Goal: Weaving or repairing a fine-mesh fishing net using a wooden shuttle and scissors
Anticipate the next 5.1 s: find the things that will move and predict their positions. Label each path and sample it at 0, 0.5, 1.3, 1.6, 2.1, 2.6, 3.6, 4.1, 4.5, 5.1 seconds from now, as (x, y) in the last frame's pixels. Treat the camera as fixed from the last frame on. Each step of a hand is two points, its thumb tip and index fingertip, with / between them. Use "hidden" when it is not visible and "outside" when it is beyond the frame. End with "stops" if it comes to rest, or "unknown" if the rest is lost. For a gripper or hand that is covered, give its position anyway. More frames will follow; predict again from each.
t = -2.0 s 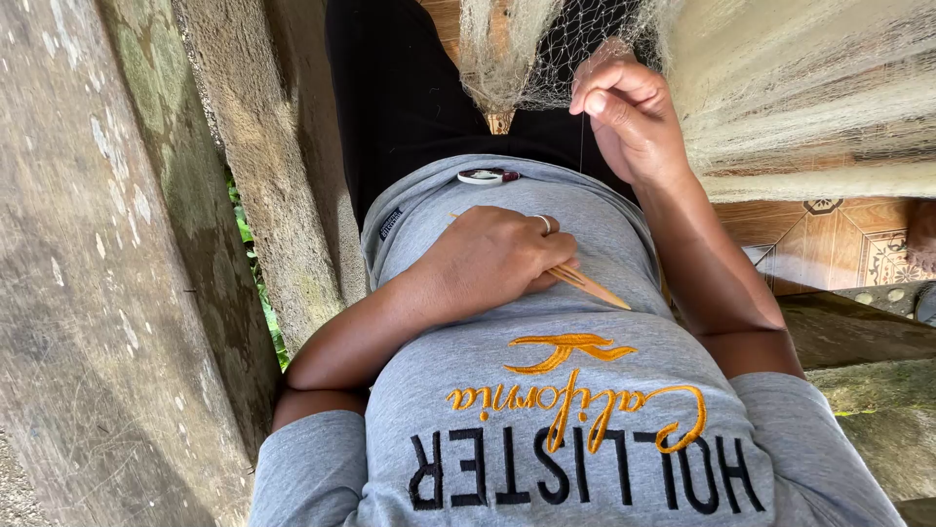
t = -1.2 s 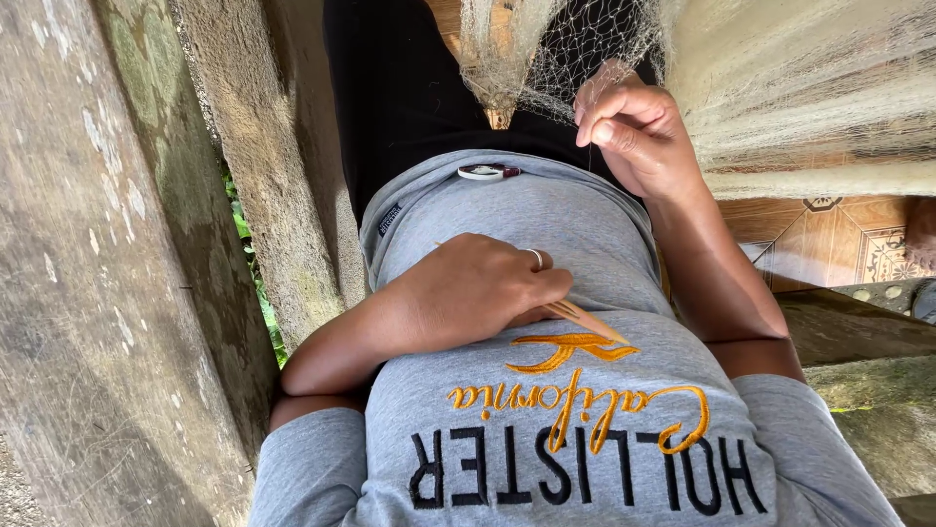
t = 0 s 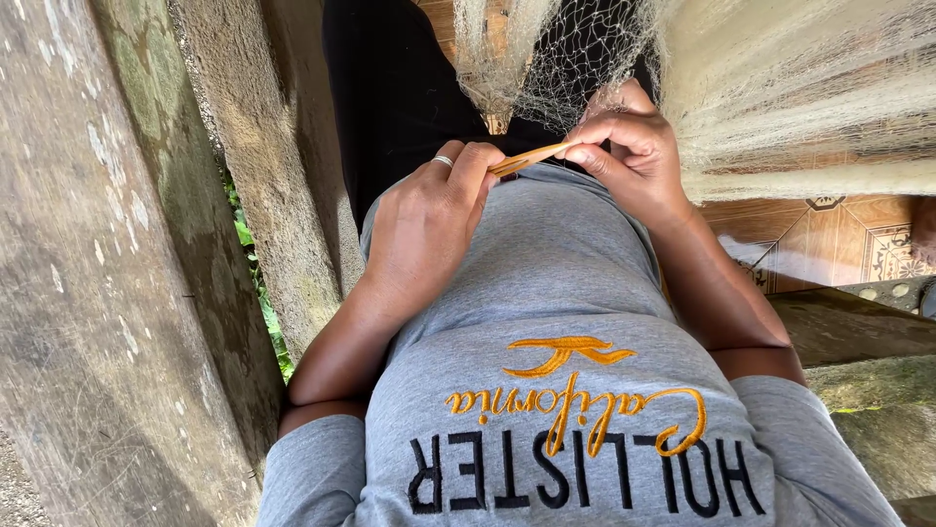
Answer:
wooden netting shuttle: (512, 164) (512, 158) (531, 162) (550, 155) (603, 143) (604, 185) (646, 339) (564, 256) (538, 194) (524, 161)
fine-mesh white fishing net: (585, 56) (586, 56) (585, 56) (587, 53) (586, 45) (576, 41) (583, 45) (584, 36) stops
left hand: (492, 180)/(492, 168) (488, 171)/(492, 159) (511, 171)/(516, 161) (529, 162)/(522, 152) (576, 147)/(599, 123) (586, 161)/(586, 174) (624, 327)/(635, 324) (548, 255)/(558, 250) (522, 208)/(527, 185) (506, 177)/(507, 155)
right hand: (565, 147)/(562, 148) (569, 151)/(563, 160) (562, 163)/(561, 161) (553, 166)/(555, 162) (553, 167)/(565, 162) (563, 167)/(577, 175) (587, 130)/(574, 132) (599, 116)/(584, 120) (599, 113)/(585, 118) (591, 119)/(578, 132)

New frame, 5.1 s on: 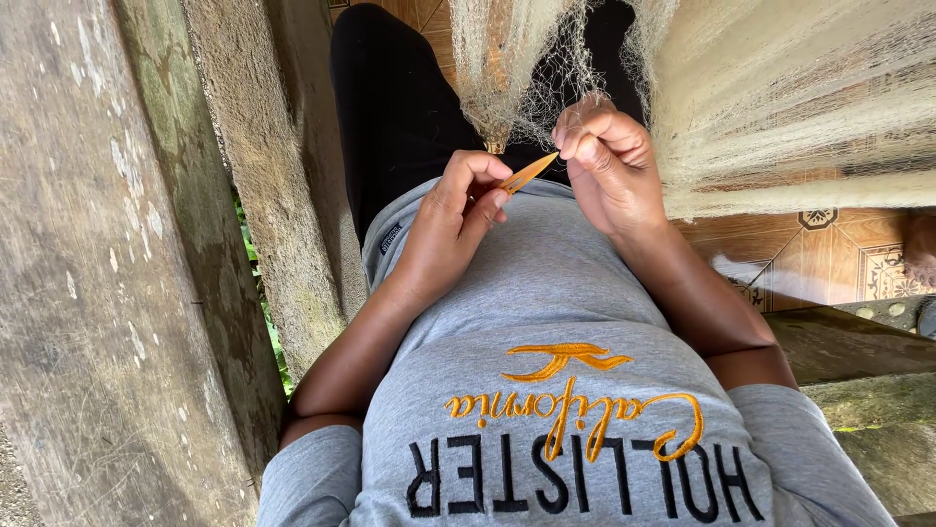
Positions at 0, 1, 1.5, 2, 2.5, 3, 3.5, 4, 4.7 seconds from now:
wooden netting shuttle: (519, 179) (531, 186) (531, 180) (529, 186) (384, 293) (450, 227) (502, 220) (476, 210) (492, 170)
left hand: (502, 193)/(503, 173) (511, 198)/(513, 182) (512, 191)/(513, 157) (523, 184)/(535, 172) (411, 292)/(439, 287) (419, 337)/(465, 259) (532, 216)/(509, 218) (528, 212)/(526, 229) (525, 171)/(529, 152)
right hand: (581, 140)/(569, 152) (583, 150)/(576, 167) (555, 169)/(548, 174) (534, 172)/(533, 173) (544, 154)/(537, 152) (554, 160)/(550, 154) (558, 162)/(552, 160) (560, 162)/(553, 163) (550, 166)/(543, 161)

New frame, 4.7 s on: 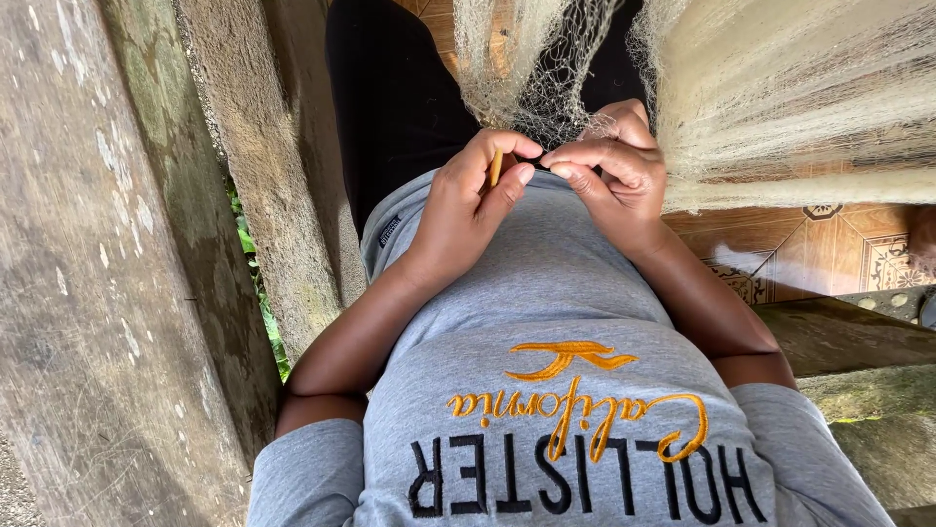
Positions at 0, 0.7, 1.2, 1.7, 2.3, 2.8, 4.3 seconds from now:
wooden netting shuttle: (496, 165) (505, 115) (506, 127) (504, 122) (501, 124) (494, 133) (505, 187)
fine-mesh white fishing net: (565, 66) (573, 57) (574, 57) (572, 53) (574, 46) (574, 50) (568, 66)
left hand: (530, 167)/(535, 146) (530, 137)/(533, 124) (526, 139)/(525, 130) (521, 135)/(514, 134) (517, 139)/(511, 140) (508, 148)/(500, 153) (536, 171)/(538, 165)
right hand: (556, 161)/(549, 156) (551, 123)/(546, 119) (548, 126)/(541, 119) (544, 131)/(539, 122) (544, 132)/(541, 113) (540, 128)/(542, 117) (538, 157)/(546, 158)

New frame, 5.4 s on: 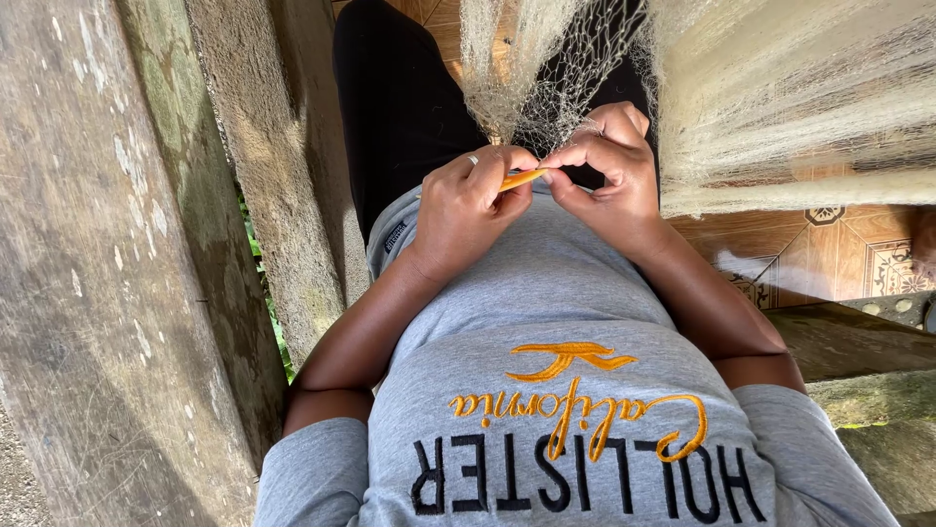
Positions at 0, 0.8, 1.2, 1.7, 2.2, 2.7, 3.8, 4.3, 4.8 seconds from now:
wooden netting shuttle: (515, 180) (489, 144) (498, 150) (502, 156) (505, 142) (503, 136) (499, 138) (499, 132) (498, 126)
left hand: (525, 166)/(531, 163) (518, 173)/(522, 165) (527, 180)/(528, 170) (527, 186)/(531, 176) (537, 162)/(528, 162) (516, 145)/(514, 158) (515, 145)/(515, 161) (518, 136)/(523, 153) (519, 130)/(521, 146)
right hand: (540, 167)/(549, 165) (548, 182)/(539, 176) (552, 171)/(541, 161) (550, 175)/(549, 159) (562, 127)/(565, 130) (547, 129)/(545, 131) (544, 145)/(542, 130) (544, 148)/(537, 134) (552, 151)/(538, 147)

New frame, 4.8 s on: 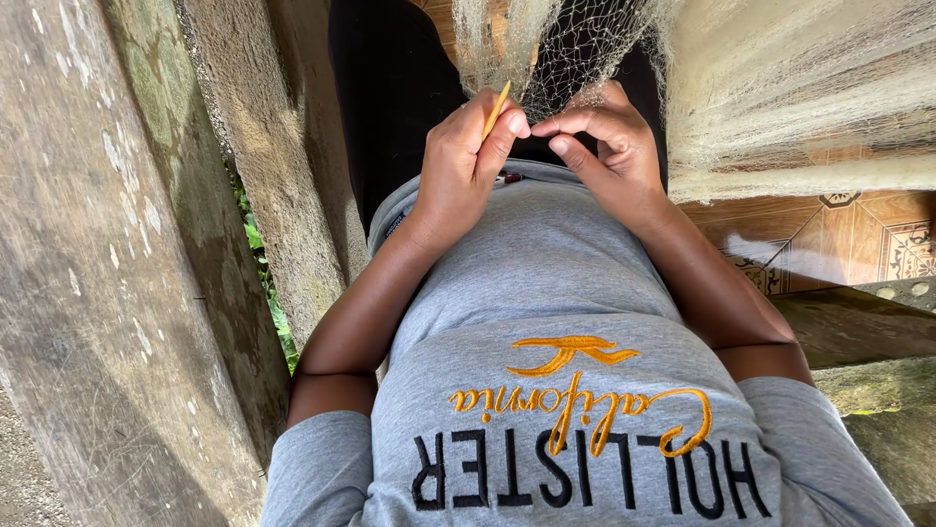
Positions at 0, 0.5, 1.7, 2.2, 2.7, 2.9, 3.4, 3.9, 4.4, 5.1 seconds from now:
wooden netting shuttle: (494, 113) (484, 117) (500, 144) (516, 155) (475, 128) (481, 125) (486, 84) (485, 114) (478, 125) (495, 120)
fine-mesh white fishing net: (576, 50) (573, 53) (570, 59) (565, 62) (567, 53) (560, 29) outside (563, 28) (558, 40) (577, 42)
left hand: (515, 117)/(518, 132) (510, 118)/(513, 133) (526, 153)/(495, 142) (554, 168)/(537, 146) (518, 158)/(517, 155) (529, 146)/(528, 132) (536, 119)/(535, 122) (522, 135)/(518, 115) (505, 149)/(485, 151) (531, 135)/(520, 135)
right hand: (551, 137)/(537, 133) (552, 137)/(543, 144) (555, 166)/(554, 180) (540, 163)/(543, 167) (544, 163)/(542, 171) (546, 156)/(538, 164) (530, 144)/(537, 140) (534, 151)/(533, 146) (532, 161)/(529, 158) (548, 178)/(544, 178)

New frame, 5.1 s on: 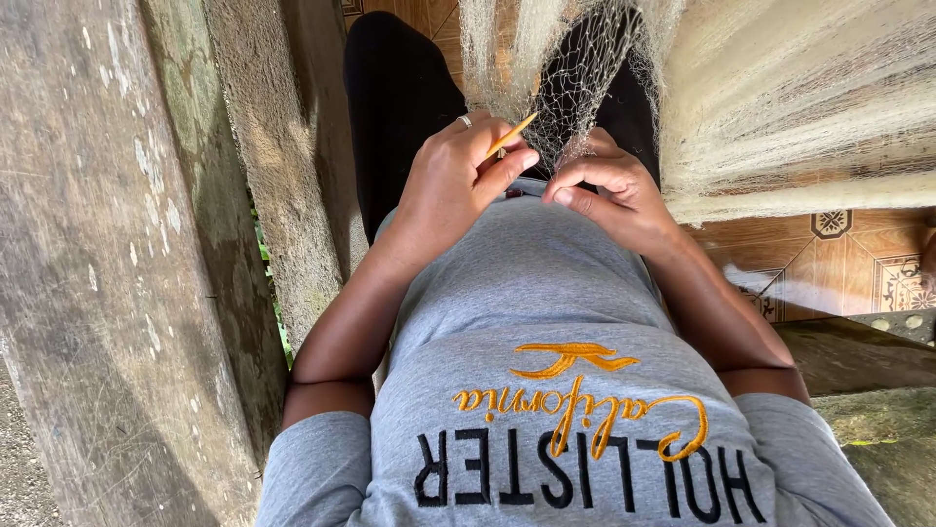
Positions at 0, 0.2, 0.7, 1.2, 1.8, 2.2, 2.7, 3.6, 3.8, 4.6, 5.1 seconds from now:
wooden netting shuttle: (502, 142) (485, 137) (482, 164) (545, 176) (547, 175) (548, 178) (605, 185) (633, 401) (647, 339) (544, 189) (545, 194)
left hand: (535, 157)/(525, 156) (523, 148)/(526, 136) (483, 173)/(508, 149) (530, 175)/(526, 173) (534, 173)/(536, 171) (536, 176)/(540, 172) (591, 186)/(603, 172) (615, 373)/(649, 394) (628, 324)/(647, 318) (530, 202)/(535, 191) (531, 205)/(536, 196)
right hand: (551, 197)/(547, 197) (562, 193)/(551, 199) (591, 182)/(581, 188) (585, 185)/(572, 187) (595, 191)/(583, 195) (592, 192)/(583, 194) (580, 195)/(573, 189) (599, 157)/(586, 164) (606, 162)/(593, 173) (609, 175)/(600, 184) (606, 175)/(598, 184)

